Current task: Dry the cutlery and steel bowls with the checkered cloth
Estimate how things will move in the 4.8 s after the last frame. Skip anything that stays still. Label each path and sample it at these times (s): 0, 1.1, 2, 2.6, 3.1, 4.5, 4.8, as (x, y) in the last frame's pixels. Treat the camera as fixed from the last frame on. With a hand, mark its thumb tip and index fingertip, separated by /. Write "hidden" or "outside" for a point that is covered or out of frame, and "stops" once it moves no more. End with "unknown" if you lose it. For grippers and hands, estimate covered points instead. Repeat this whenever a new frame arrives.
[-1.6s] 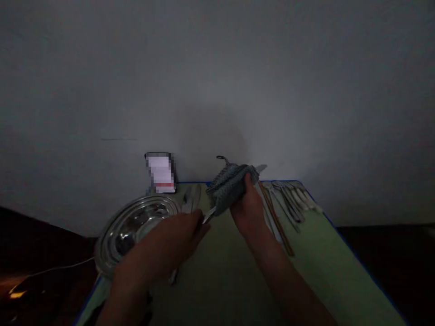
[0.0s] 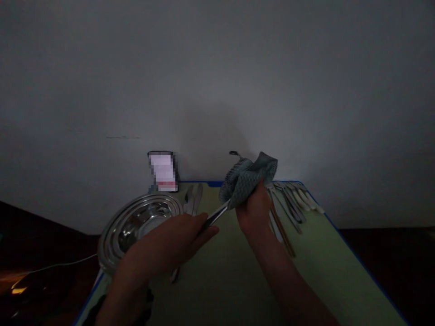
grey-green checkered cloth: (248, 178) (306, 166) (254, 176) (206, 197) (205, 192) (201, 219) (208, 207)
steel table knife: (226, 207) (210, 204) (222, 235) stops
left hand: (216, 229)/(206, 235) (206, 221)/(203, 228) (232, 221)/(227, 191) (204, 194)/(203, 194) (171, 175)/(179, 172) (207, 192)/(209, 185) (179, 171)/(191, 177)
right hand: (259, 172)/(247, 173) (314, 164)/(304, 153) (265, 165)/(256, 167) (225, 180)/(228, 172) (234, 191)/(228, 177) (220, 229)/(217, 188) (226, 200)/(228, 198)

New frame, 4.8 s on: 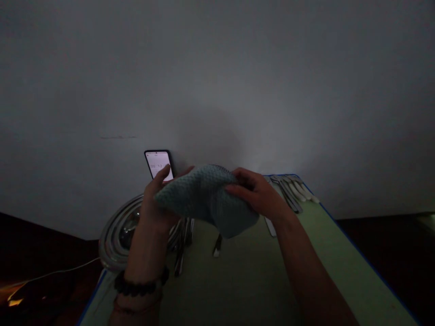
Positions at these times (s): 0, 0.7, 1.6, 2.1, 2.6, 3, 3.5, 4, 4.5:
grey-green checkered cloth: (208, 197) (222, 172) (235, 203) (248, 184) (258, 164) (261, 154) (226, 170) (258, 169) (237, 174)
steel table knife: (220, 240) (220, 240) (220, 240) (222, 213) (218, 195) (212, 170) (222, 178) (244, 199) (243, 182)
left hand: (177, 164)/(190, 170) (204, 186)/(173, 148) (216, 184)/(216, 180) (222, 222)/(220, 220) (225, 211)/(225, 210) (206, 182)/(212, 196) (222, 192)/(222, 203) (230, 222)/(229, 234) (230, 213)/(232, 220)
right hand: (225, 189)/(226, 189) (235, 180)/(230, 177) (241, 197)/(237, 192) (254, 177)/(252, 176) (271, 156)/(269, 155) (276, 154)/(270, 148) (234, 168)/(230, 168) (274, 158)/(259, 156) (252, 164)/(235, 175)

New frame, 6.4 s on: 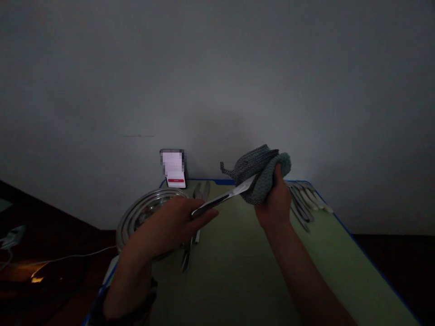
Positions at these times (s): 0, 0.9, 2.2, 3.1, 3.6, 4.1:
grey-green checkered cloth: (262, 172) (255, 175) (264, 172) (239, 180) (242, 188) (246, 187)
steel table knife: (229, 194) (234, 196) (238, 196) (231, 195) (232, 201) (233, 207)
left hand: (219, 214)/(200, 228) (221, 215)/(204, 230) (203, 222)/(200, 223) (224, 213)/(216, 223) unknown
right hand: (277, 164)/(264, 161) (272, 167)/(258, 164) (281, 165)/(268, 160) (254, 168)/(242, 169) (247, 178)/(239, 181) (262, 170)/(247, 176)

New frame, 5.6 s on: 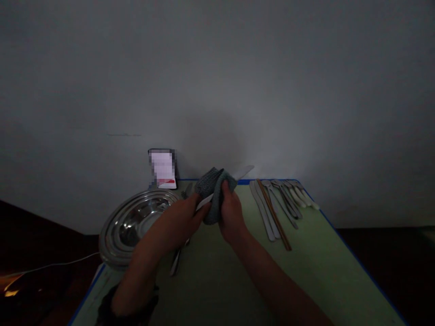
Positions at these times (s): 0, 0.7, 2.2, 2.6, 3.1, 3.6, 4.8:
grey-green checkered cloth: (215, 190) (229, 184) (229, 186) (233, 183) (236, 178) (238, 179) (234, 177)
steel table knife: (214, 194) (218, 191) (219, 197) (221, 202) (227, 196) stops
left hand: (209, 204)/(204, 208) (204, 203)/(205, 207) (211, 213)/(206, 225) (215, 216)/(208, 227) (222, 209)/(217, 220) (224, 216)/(215, 221) (218, 224)/(210, 235)
right hand: (224, 179)/(214, 184) (244, 173)/(231, 174) (241, 176)/(230, 176) (246, 174)/(235, 172) (251, 168)/(236, 168) (249, 167)/(239, 172) (246, 164)/(234, 168)

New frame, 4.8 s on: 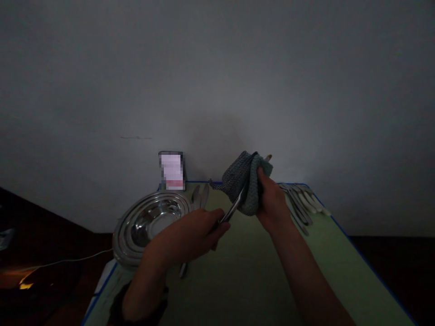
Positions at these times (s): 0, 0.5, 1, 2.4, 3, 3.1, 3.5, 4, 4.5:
grey-green checkered cloth: (246, 179) (250, 178) (237, 182) (228, 188) (246, 181) (243, 183) (239, 187) (238, 183) (249, 183)
steel table knife: (239, 199) (239, 202) (231, 206) (233, 191) (245, 192) (248, 187) (244, 191) (248, 186) (245, 199)
left hand: (230, 226)/(222, 236) (226, 231)/(218, 242) (227, 235)/(219, 248) (223, 214)/(217, 226) (224, 220)/(225, 229) (226, 211)/(223, 223) (235, 221)/(232, 224) (231, 201)/(226, 215) (239, 212)/(226, 224)
right hand: (259, 167)/(246, 170) (259, 165)/(248, 168) (251, 170)/(241, 170) (242, 181)/(228, 185) (259, 175)/(246, 174) (255, 177)/(243, 177) (253, 181)/(241, 183) (242, 181)/(237, 180) (257, 175)/(242, 177)

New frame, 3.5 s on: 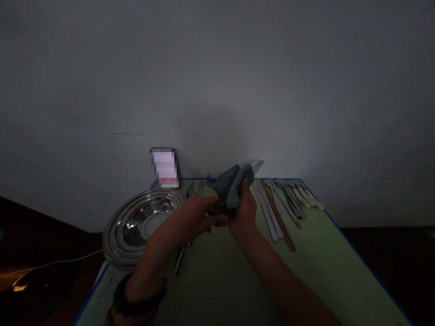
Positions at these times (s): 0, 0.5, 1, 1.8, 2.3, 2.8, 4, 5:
grey-green checkered cloth: (232, 184) (231, 180) (242, 180) (254, 176) (230, 183) (253, 174) (260, 170) (254, 171)
steel table knife: (237, 187) (241, 183) (237, 196) (233, 214) (223, 208) (235, 207) (232, 198) (237, 196)
left hand: (228, 219)/(225, 221) (223, 199)/(218, 213) (232, 210)/(218, 222) (220, 239)/(206, 256) (221, 219)/(218, 222) (222, 238)/(217, 238) (223, 226)/(207, 228) (228, 217)/(218, 228)
right hand: (246, 178)/(234, 180) (234, 178)/(230, 177) (250, 172)/(236, 174) (262, 170)/(251, 168) (239, 176)/(226, 179) (265, 168)/(253, 163) (271, 164)/(261, 164) (264, 165)/(253, 164)

